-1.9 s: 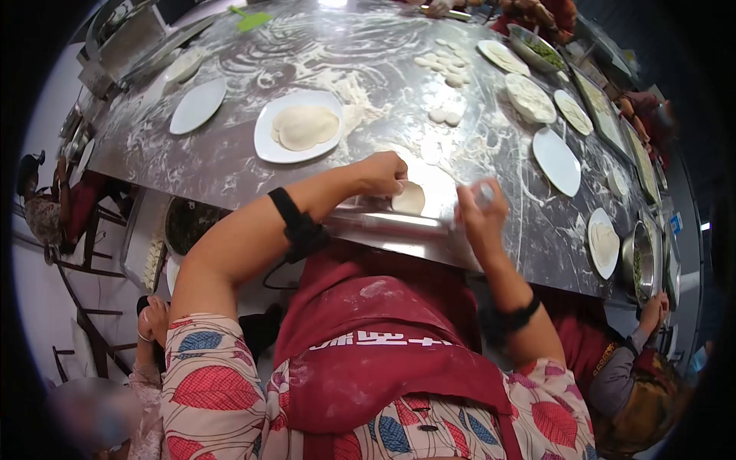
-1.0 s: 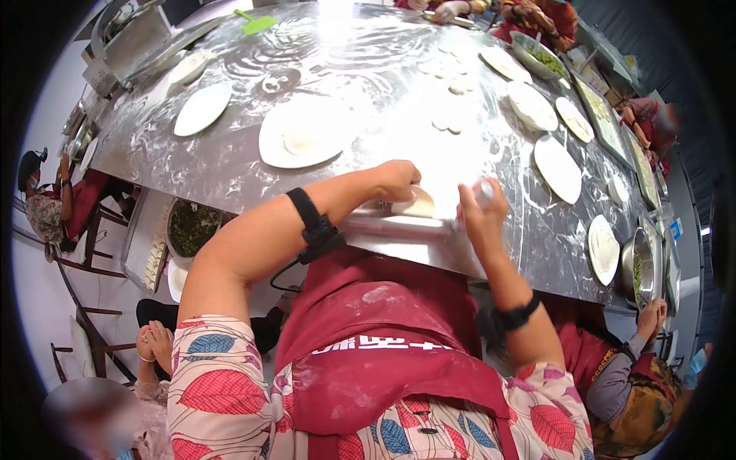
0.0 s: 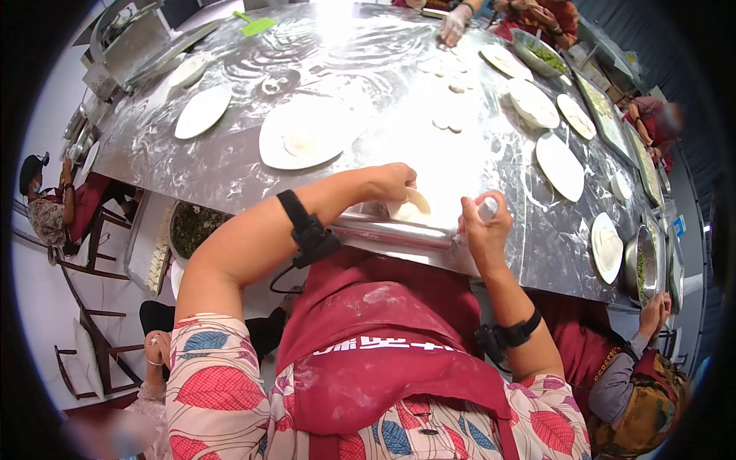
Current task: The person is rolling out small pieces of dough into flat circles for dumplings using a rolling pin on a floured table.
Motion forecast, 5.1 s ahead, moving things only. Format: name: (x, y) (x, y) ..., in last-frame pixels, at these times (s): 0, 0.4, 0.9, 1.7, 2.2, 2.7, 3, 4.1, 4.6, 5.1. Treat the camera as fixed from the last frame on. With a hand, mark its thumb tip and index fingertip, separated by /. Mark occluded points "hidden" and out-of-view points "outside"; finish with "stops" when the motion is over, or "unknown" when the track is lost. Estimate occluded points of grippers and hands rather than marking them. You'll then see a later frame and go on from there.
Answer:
steel rolling pin with upright handle: (397, 233) (397, 231) (384, 240) (402, 238) (398, 233) (397, 222) (394, 236) (395, 210) stops
flat round dough wrapper: (409, 206) (417, 209) (327, 117) stops
small round dough piece: (440, 122) (440, 122) (440, 122) (464, 114) (411, 205) (414, 207) (413, 210) (417, 193) stops
left hand: (406, 197)/(409, 196) (408, 209)/(410, 201) (316, 96)/(310, 95) (471, 121)/(465, 111) (418, 202)/(418, 198) (411, 208)/(412, 202) (408, 203)/(410, 197) (417, 199)/(411, 193) (420, 199)/(414, 195) (418, 193)/(413, 190)
right hand: (464, 197)/(474, 203) (465, 194)/(474, 199) (464, 220)/(475, 225) (460, 225)/(472, 227) (464, 201)/(473, 207) (461, 179)/(470, 186) (465, 198)/(473, 204) (454, 162)/(464, 170) stops

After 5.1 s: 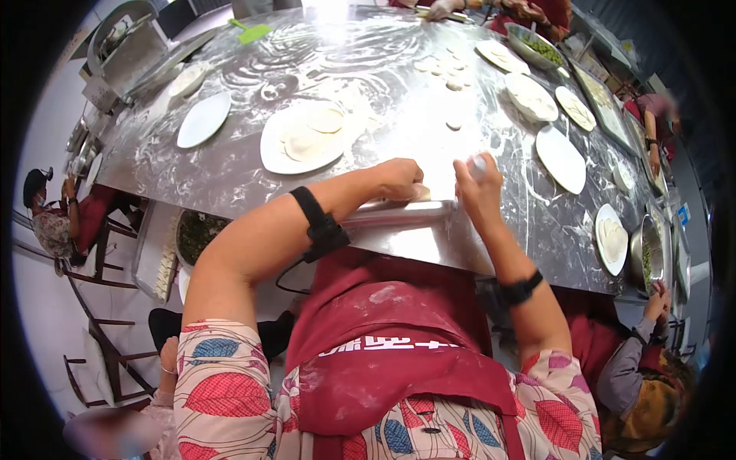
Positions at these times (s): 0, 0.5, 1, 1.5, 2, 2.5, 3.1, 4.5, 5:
steel rolling pin with upright handle: (400, 210) (399, 219) (400, 235) (404, 236) (403, 233) (403, 214) (402, 229) (386, 222) (390, 213)
small round dough piece: (419, 192) (416, 201) (411, 208) (411, 205) (411, 203) (413, 197) (408, 205) (307, 131) (307, 131)
left hand: (418, 192)/(413, 189) (415, 195)/(413, 192) (419, 194)/(416, 189) (419, 192)/(420, 187) (424, 197)/(419, 189) (419, 196)/(414, 186) (416, 197)/(411, 189) (290, 126)/(295, 120) (280, 139)/(273, 132)
right hand: (457, 163)/(465, 168) (461, 177)/(471, 183) (465, 199)/(476, 205) (465, 201)/(475, 208) (464, 198)/(475, 205) (457, 168)/(467, 174) (464, 189)/(473, 196) (462, 209)/(470, 206) (462, 198)/(470, 197)

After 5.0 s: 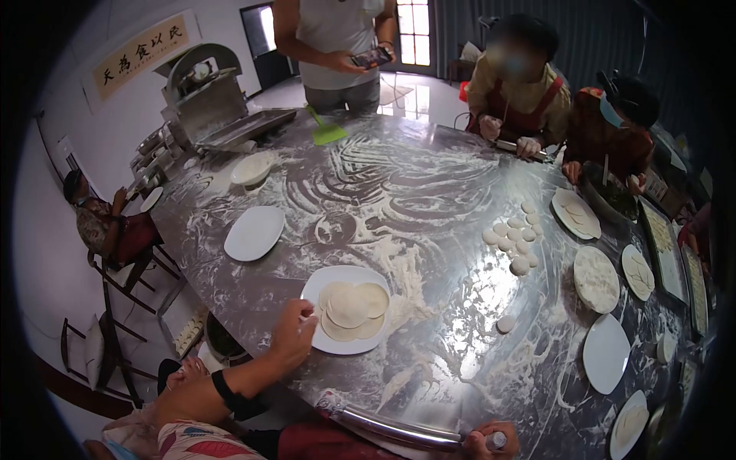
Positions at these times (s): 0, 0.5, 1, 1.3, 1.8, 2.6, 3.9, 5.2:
left hand: (314, 318)/(309, 308) (291, 336)/(291, 330) stops

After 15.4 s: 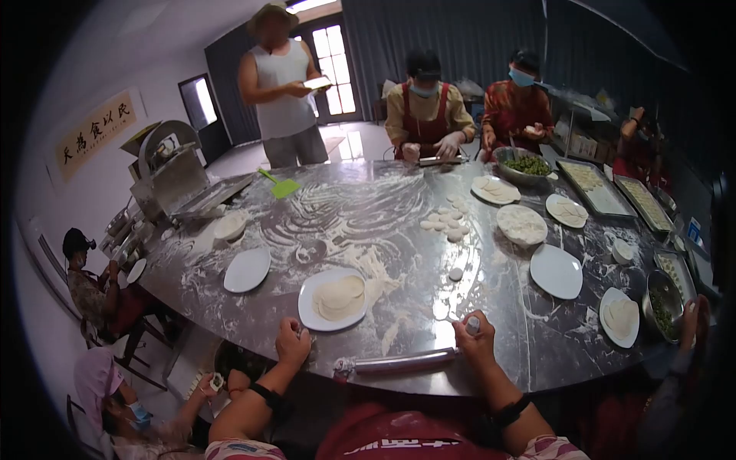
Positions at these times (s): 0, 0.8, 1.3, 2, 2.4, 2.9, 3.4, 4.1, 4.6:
small round dough piece: (455, 274) (455, 274) (444, 291) (425, 321) (428, 325) (427, 324) (429, 328) stops
left hand: (304, 332)/(295, 325) (443, 285)/(449, 273) (450, 275)/(449, 270) (433, 318)/(434, 320) (430, 314)/(436, 322) (435, 329)/(435, 326) (433, 318)/(438, 326) (433, 328)/(432, 326) (435, 326)/(433, 325)

